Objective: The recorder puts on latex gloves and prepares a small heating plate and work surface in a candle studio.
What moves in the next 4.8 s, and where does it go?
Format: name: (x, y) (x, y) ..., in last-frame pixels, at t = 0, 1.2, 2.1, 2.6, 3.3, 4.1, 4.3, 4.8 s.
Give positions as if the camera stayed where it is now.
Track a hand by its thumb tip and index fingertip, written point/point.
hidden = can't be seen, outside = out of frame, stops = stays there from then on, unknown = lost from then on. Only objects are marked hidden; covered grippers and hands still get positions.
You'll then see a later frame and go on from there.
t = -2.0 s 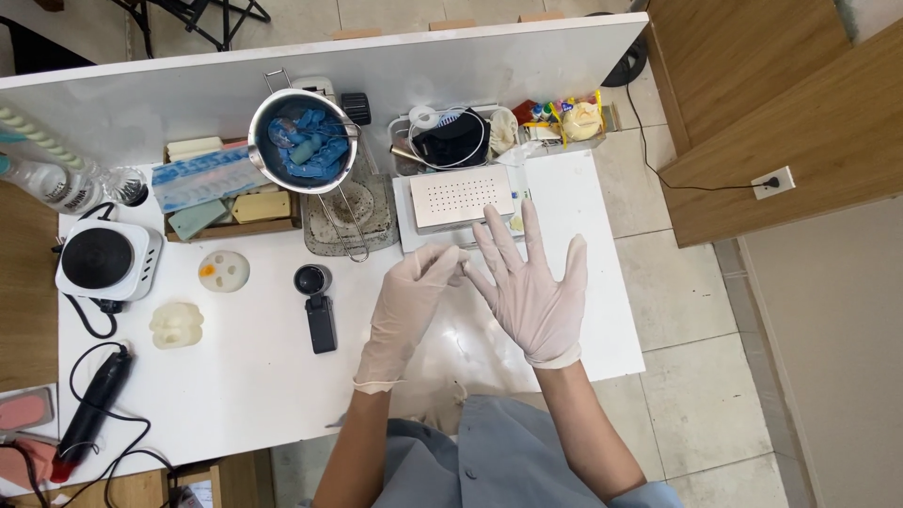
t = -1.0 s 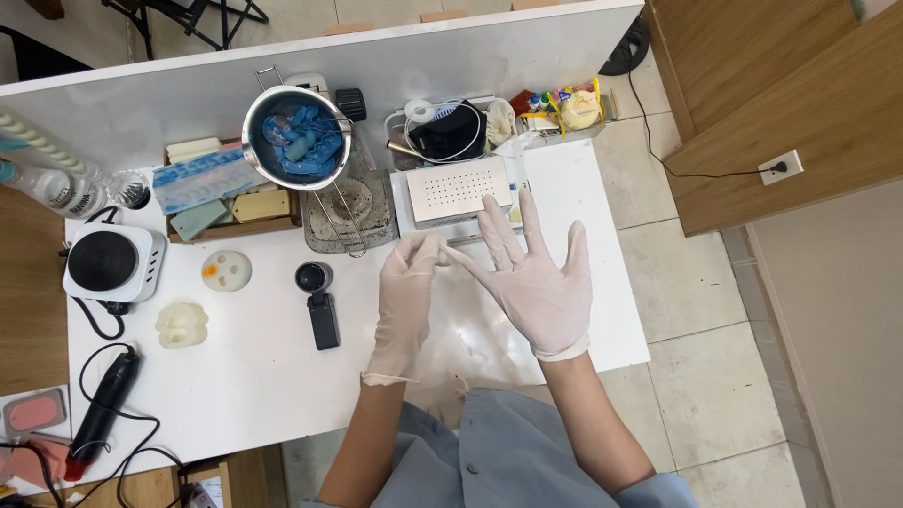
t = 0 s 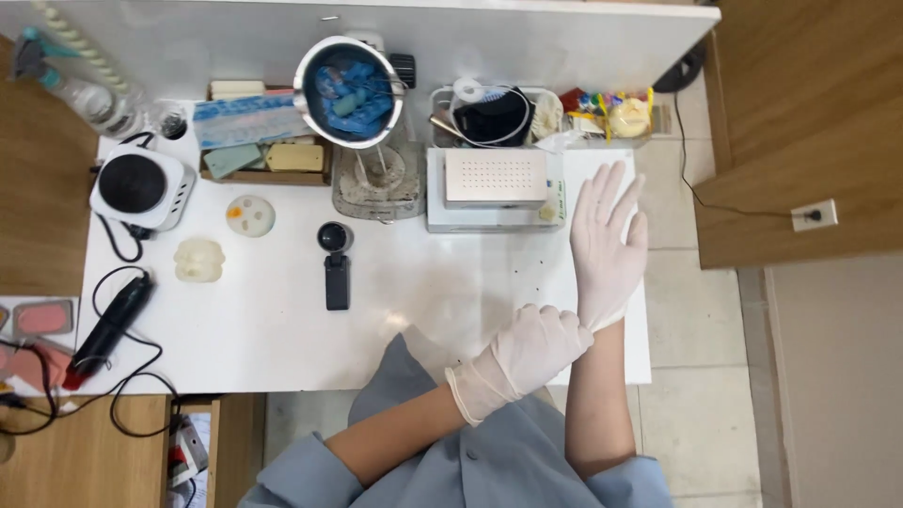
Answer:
white plug adapter with black cord: hidden outside outside outside (27, 353) hidden hidden hidden
left hand: (565, 339)/(566, 339) (601, 348)/(588, 343) (42, 425)/(35, 414) (51, 377)/(93, 355) (88, 324)/(76, 331) outside outside outside
right hand: (652, 213)/(642, 176) (553, 226)/(528, 215) (145, 501)/outside (145, 480)/(155, 488) (264, 322)/(269, 334) (229, 315)/(239, 330) stops

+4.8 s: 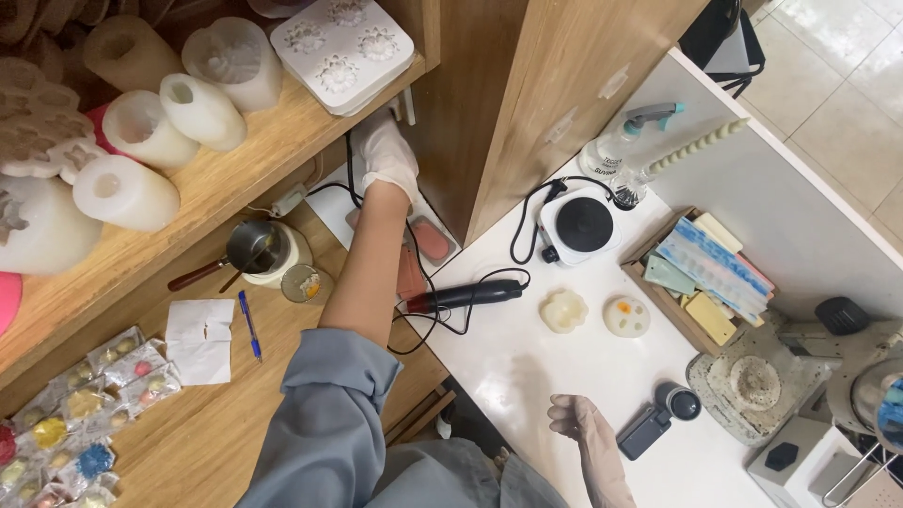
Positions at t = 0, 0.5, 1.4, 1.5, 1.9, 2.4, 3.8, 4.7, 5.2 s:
cream flower-shaped mold: (563, 310) (563, 310) (563, 310) (563, 310) (563, 310) (563, 310) (571, 299) (680, 505) (703, 468)
left hand: (395, 157)/(383, 142) (404, 100)/(388, 105) (293, 175)/(280, 174) (307, 174)/(287, 171) (326, 171)/(282, 163) (305, 325)/(275, 313) (530, 470)/(518, 449) (561, 421)/(561, 411) (526, 380)/(531, 378)
right hand: (584, 401)/(557, 406) (594, 404)/(565, 407) (583, 421)/(556, 423) (585, 421)/(557, 422) (581, 421)/(555, 422) (573, 422)/(549, 422) (559, 316)/(573, 277) outside/(711, 486) (699, 478)/(756, 456)

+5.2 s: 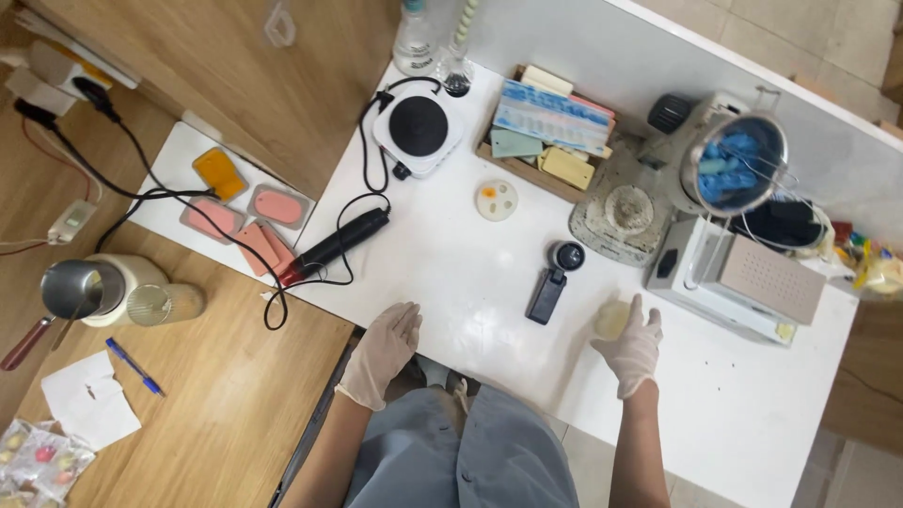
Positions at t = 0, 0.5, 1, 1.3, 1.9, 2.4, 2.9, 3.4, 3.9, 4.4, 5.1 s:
small white hot plate with black top: (416, 133) (416, 133) (424, 103) (432, 140) (446, 285) (431, 292) stops
white plug adapter with black cord: (45, 96) (45, 96) (45, 96) (45, 96) (45, 96) (45, 96) (50, 118) (56, 141) (62, 167) outside outside
left hand: (398, 309)/(410, 304) (364, 299)/(382, 292) (367, 301)/(387, 293) (365, 289)/(379, 281) (344, 270)/(358, 256) (273, 354)/(292, 345) (86, 109)/(113, 107) (114, 105)/(134, 108) (61, 169)/(50, 159) (6, 384)/outside outside
right hand: (594, 335)/(639, 297) (468, 167)/(461, 172) (426, 135)/(431, 138) (449, 171)/(447, 166) (483, 301)/(478, 292) (506, 322)/(521, 303) (121, 135)/(168, 131) (103, 60)/(121, 77) (69, 48)/(91, 73) (175, 242)/(159, 216) (159, 332)/(157, 275)

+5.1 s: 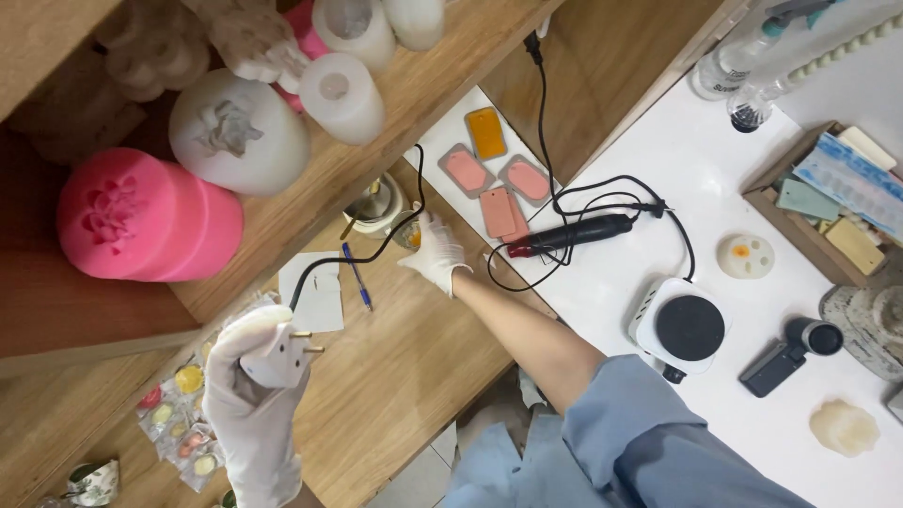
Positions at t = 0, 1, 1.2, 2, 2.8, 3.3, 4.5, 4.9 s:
small white hot plate with black top: (681, 327) (681, 327) (681, 327) (681, 327) (681, 327) (675, 318) (705, 336) (705, 336)
black heat gun with red tip: (571, 234) (571, 234) (571, 234) (571, 234) (571, 234) (571, 234) (562, 234) (551, 254)
glass jar candle with orange decoration: (411, 234) (452, 281) (455, 283) (452, 295) (453, 286) stops
white plug adapter with black cord: (275, 358) hidden hidden hidden (408, 186) stops
round black hot plate plug: (653, 209) (653, 209) (653, 209) (653, 209) (653, 209) (653, 209) (637, 233) (684, 214)
left hand: (310, 362)/(267, 327) (248, 220)/(242, 207) (283, 187)/(279, 179) (410, 174)/(413, 166) (430, 228)/(414, 205) (608, 299)/(601, 303) (582, 255)/(586, 206) (567, 273)/(582, 244)
right hand: (401, 261)/(419, 212) (451, 302)/(445, 258) (453, 302)/(449, 260) (453, 309)/(457, 268) (594, 372)/(590, 343) (714, 316)/(696, 309) (636, 255)/(641, 228) (672, 219)/(690, 209)

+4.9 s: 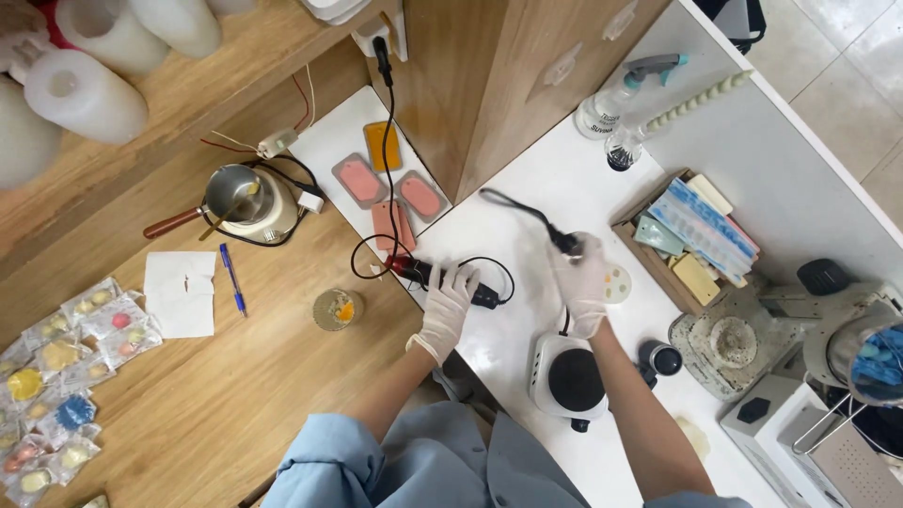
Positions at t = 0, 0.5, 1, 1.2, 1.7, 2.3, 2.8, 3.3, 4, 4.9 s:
black heat gun with red tip: (444, 281) (423, 233) stops
round black hot plate plug: (567, 244) (505, 289) (294, 121) (384, 138) (355, 91) (391, 95) (444, 101) (396, 74) (366, 53) (371, 52)
left hand: (460, 300)/(474, 271) (505, 327)/(482, 246) (318, 123)/(327, 112) (388, 149)/(390, 130) (348, 121)/(355, 100) (359, 118)/(359, 119) (306, 72)/(309, 70) (310, 49)/(313, 51) (312, 79)/(311, 79) (315, 51)/(311, 60)
right hand: (554, 248)/(572, 239) (500, 316)/(502, 254) (403, 233)/(415, 187) (365, 227)/(387, 172) (340, 81)/(350, 50) (328, 76)/(326, 52) (428, 115)/(440, 110) (400, 86)/(404, 91) (357, 67)/(375, 80) (371, 83)/(381, 80)

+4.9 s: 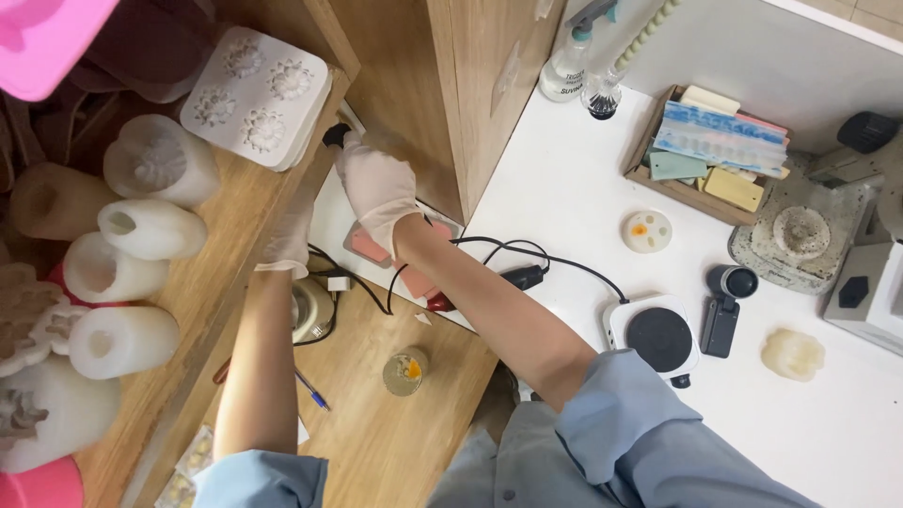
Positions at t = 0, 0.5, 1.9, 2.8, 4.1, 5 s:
small white hot plate with black top: (653, 340) (653, 340) (647, 360) (635, 348) (613, 339) (613, 339)
white tissue: hidden hidden hidden outside outside (827, 439)
left hand: (287, 165)/(286, 170) (320, 157)/(317, 154) (603, 390)/(598, 385) (601, 349)/(603, 316) (673, 402)/(664, 372) (791, 434)/(784, 408)
right hand: (349, 164)/(357, 156) (413, 295)/(413, 252) (668, 402)/(660, 399) (664, 393)/(653, 399) outside (843, 439)/(840, 426)

